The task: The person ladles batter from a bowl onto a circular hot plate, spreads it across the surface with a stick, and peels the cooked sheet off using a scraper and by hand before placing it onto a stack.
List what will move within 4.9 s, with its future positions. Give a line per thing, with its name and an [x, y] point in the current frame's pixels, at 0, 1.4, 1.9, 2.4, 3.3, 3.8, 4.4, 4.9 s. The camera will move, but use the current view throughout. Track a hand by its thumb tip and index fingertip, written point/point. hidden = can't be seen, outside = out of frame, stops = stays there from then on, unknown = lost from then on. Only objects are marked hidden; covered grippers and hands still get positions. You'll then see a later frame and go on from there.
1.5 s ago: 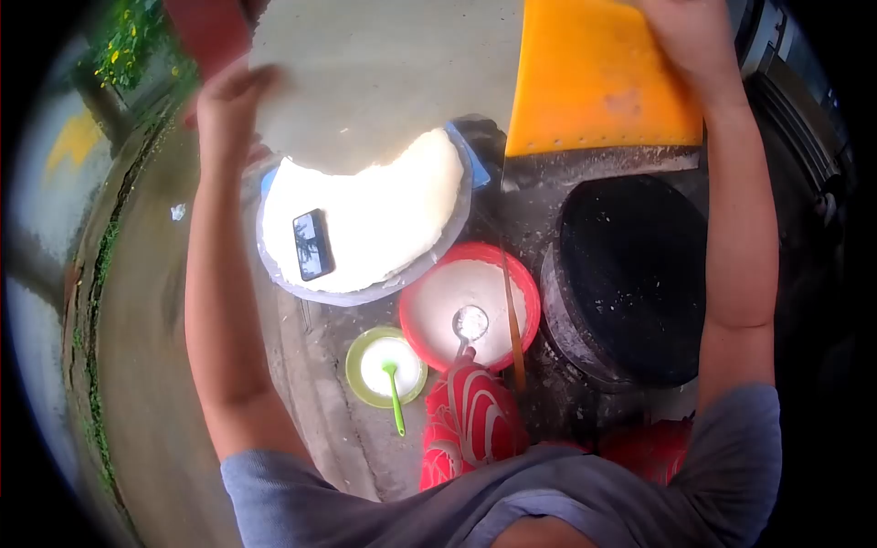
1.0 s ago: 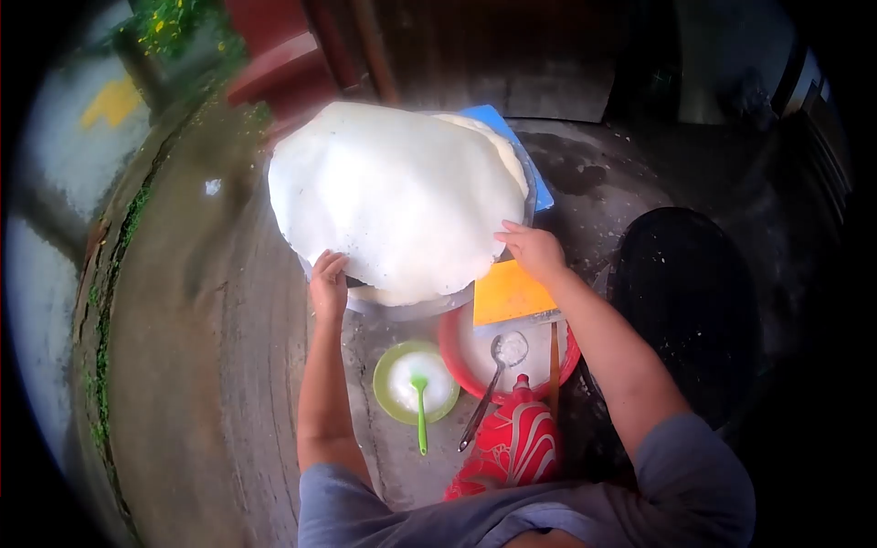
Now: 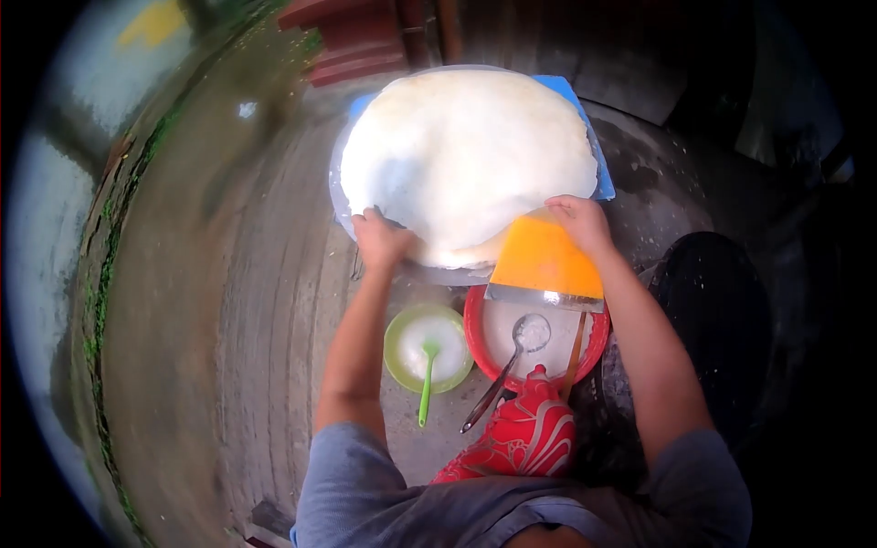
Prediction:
orange scraper: [547, 262] [527, 202] stops
black smartphone: [393, 199] [386, 180] stops
long flat wooden stick: [578, 336] [580, 329] [578, 334] [590, 342] [723, 353] [695, 402] [638, 363] [481, 357]
left hand: [404, 233]/[375, 217] [404, 209]/[356, 196] [414, 270]/[412, 246] [437, 253]/[439, 240] [453, 333]/[467, 315] [456, 404]/[464, 391] [434, 401]/[419, 382] [419, 397]/[418, 403]
right hand: [554, 208]/[553, 203] [579, 374]/[576, 367] [560, 392]/[557, 397] [579, 408]/[578, 411] [699, 419]/[712, 405] [658, 473]/[678, 458] [659, 464]/[669, 440] [510, 382]/[512, 375]

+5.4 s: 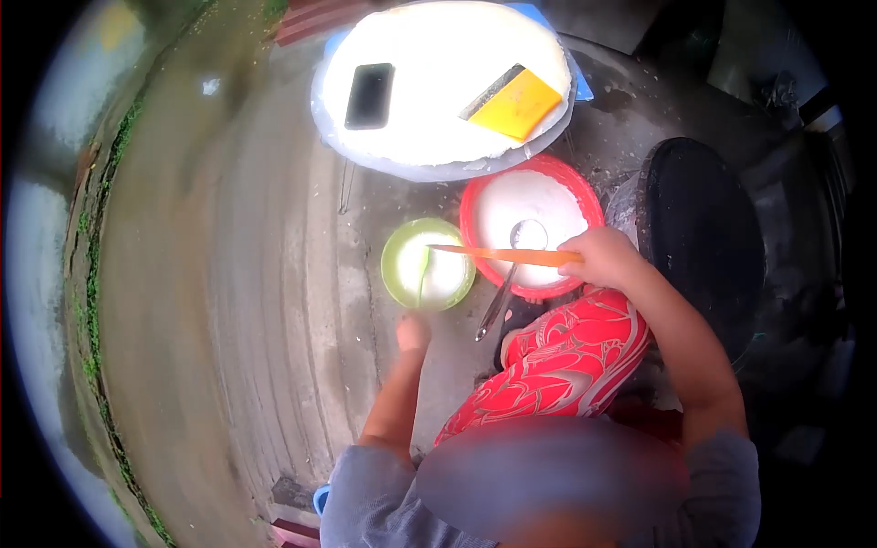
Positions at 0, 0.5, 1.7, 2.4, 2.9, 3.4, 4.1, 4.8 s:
long flat wooden stick: [514, 255] [635, 271] [640, 248] [638, 246] [648, 263] [672, 294] [662, 308] [668, 293]
green plastic spoon: [421, 285] hidden [440, 291] stops
metal ladle: [503, 288] [503, 288] [503, 288] [503, 288] [509, 280] [517, 259] [519, 242] [528, 266]
left hand: [426, 312]/[416, 317] [483, 198]/[468, 171] [334, 111]/[334, 115] [332, 103]/[328, 110] [525, 283]/[511, 275] [523, 282]/[516, 283] [530, 260]/[523, 262] [542, 275]/[545, 286]
right hand: [565, 272]/[565, 253] [691, 334]/[695, 333] [680, 336]/[682, 334] [677, 330]/[679, 328] [680, 351]/[680, 352] [691, 384]/[690, 381] stops

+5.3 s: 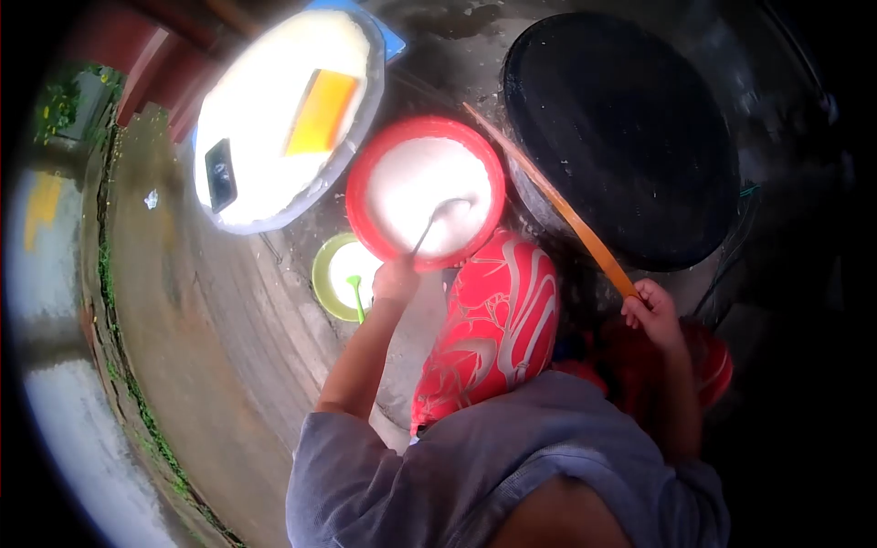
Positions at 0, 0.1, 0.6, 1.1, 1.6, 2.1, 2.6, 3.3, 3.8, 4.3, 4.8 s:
long flat wooden stick: [562, 205] [561, 210] [574, 202] [579, 195] [612, 187] [629, 147] [613, 135] [601, 115] [605, 91] [611, 78] [609, 78]
metal ladle: [418, 245] [394, 246] [425, 254] [361, 231] [455, 91] [541, 100] [530, 96] outside [474, 145] [439, 214] [439, 216]
left hand: [407, 258]/[403, 262] [391, 265]/[388, 270] [419, 263]/[428, 269] [342, 278]/[364, 285] [432, 134]/[462, 136] [539, 112]/[546, 117] [538, 128]/[540, 120] [556, 2]/outside [464, 169]/[488, 157] [432, 231]/[449, 220] [435, 232]/[451, 220]
right hand: [629, 299]/[628, 298] [629, 300]/[627, 300] [635, 296]/[630, 299] [642, 305]/[635, 293] [652, 290]/[655, 260] [661, 230]/[668, 202] [646, 207]/[647, 177] [659, 185]/[647, 154] [638, 153]/[631, 126] [647, 143]/[642, 116] [633, 132]/[633, 106]

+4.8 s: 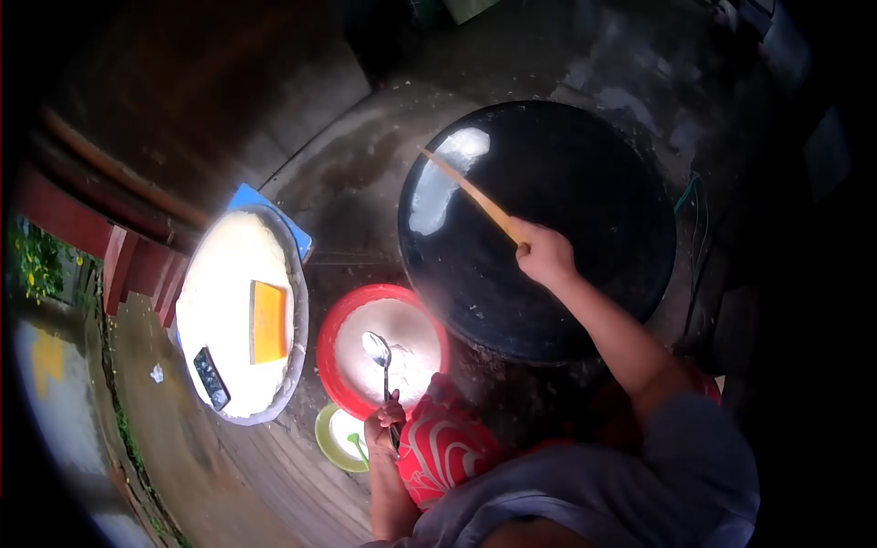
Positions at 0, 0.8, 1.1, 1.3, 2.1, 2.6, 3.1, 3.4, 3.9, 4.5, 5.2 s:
long flat wooden stick: [484, 203] [522, 156] [528, 185] [557, 169] [549, 174] [613, 157] [623, 167] [603, 174] [577, 194] [551, 214] [527, 243]
metal ladle: [385, 389] [387, 390] [385, 389] [384, 390] [381, 386] [366, 393] [370, 388] [366, 386] [366, 389] stops
left hand: [387, 402]/[395, 391] [386, 403]/[395, 393] [383, 404]/[393, 394] [382, 403]/[391, 395] [382, 397]/[385, 395] [362, 400]/[362, 397] [368, 393]/[375, 387] [367, 392]/[377, 385] [367, 397]/[379, 390] stops
right hand: [527, 244]/[518, 217] [550, 210]/[546, 184] [565, 228]/[563, 196] [570, 225]/[575, 195] [573, 224]/[578, 194] [645, 220]/[642, 203] [647, 204]/[636, 187] [627, 201]/[617, 193] [614, 218]/[605, 211] [593, 240]/[585, 229] [573, 265]/[564, 255]

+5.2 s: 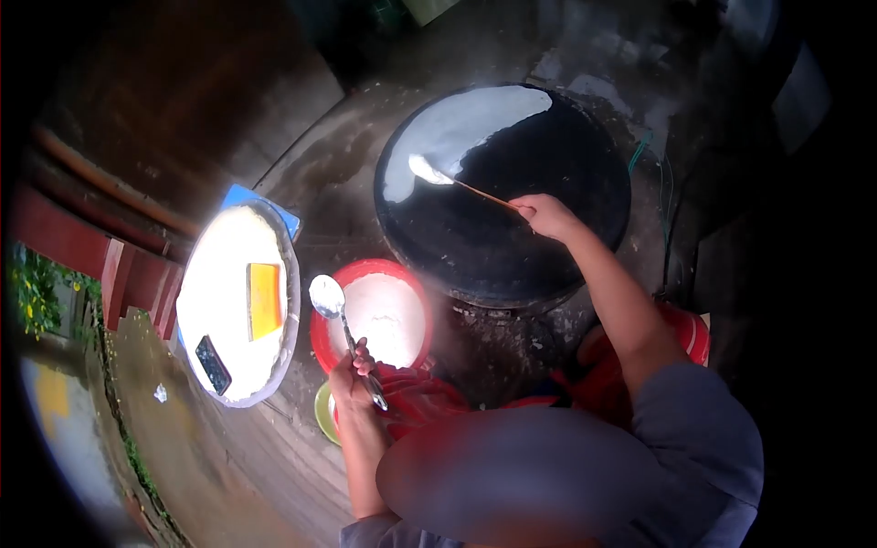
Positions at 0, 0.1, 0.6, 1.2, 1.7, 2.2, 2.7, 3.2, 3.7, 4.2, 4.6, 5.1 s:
long flat wooden stick: [482, 195] [491, 192] [494, 201] [437, 247] [413, 286] [421, 286] [466, 321] [479, 334] [521, 322] [589, 293] [621, 267] [640, 218]
metal ladle: [349, 341] [348, 340] [346, 347] [338, 356] [333, 365] [335, 370] [335, 372] [339, 370] [347, 361] [352, 350] [361, 338] [361, 328]
left hand: [349, 349]/[361, 340] [349, 349]/[360, 340] [345, 355]/[358, 345] [337, 366]/[351, 357] [333, 375]/[346, 366] [332, 379]/[346, 370] [333, 379]/[347, 371] [340, 375]/[352, 368] [344, 366]/[359, 361] [350, 356]/[365, 351] [359, 345]/[373, 338] [361, 333]/[373, 326]
right hand: [527, 208]/[518, 202] [530, 207]/[521, 202] [531, 226]/[523, 219] [470, 305]/[471, 278] [418, 317]/[422, 283] [426, 319]/[434, 283] [459, 356]/[474, 316] [482, 366]/[487, 325] [534, 348]/[530, 311] [596, 325]/[595, 296] [633, 295]/[629, 271] [655, 251]/[650, 226]

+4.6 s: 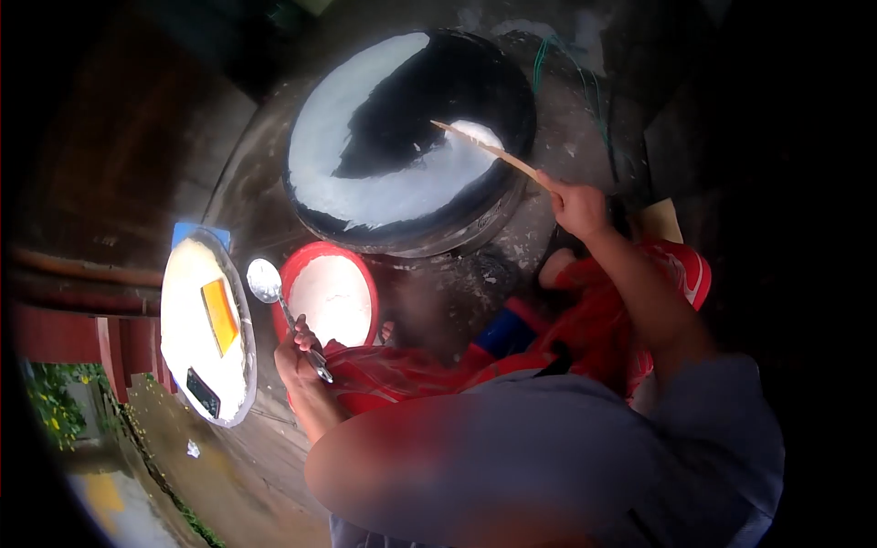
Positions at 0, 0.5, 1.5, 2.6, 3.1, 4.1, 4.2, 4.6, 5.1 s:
long flat wooden stick: [528, 170] [539, 114] [501, 85] [494, 46] [434, 86] [397, 133] [409, 125] [422, 146] [412, 149]
metal ladle: [289, 319] [289, 310] [286, 299] [291, 277] [290, 289] [289, 305] stops
left hand: [290, 326]/[300, 316] [291, 315]/[299, 305] [285, 304]/[294, 296] [288, 289]/[302, 277] [290, 301]/[303, 290] [287, 318]/[299, 304] stops
right hand: [554, 196]/[537, 171] [569, 144]/[552, 118] [541, 82]/[519, 71] [509, 64]/[500, 54] [469, 90]/[458, 86] [436, 134]/[424, 129] [440, 125]/[431, 121] [437, 147]/[427, 146] [440, 176]/[426, 157]

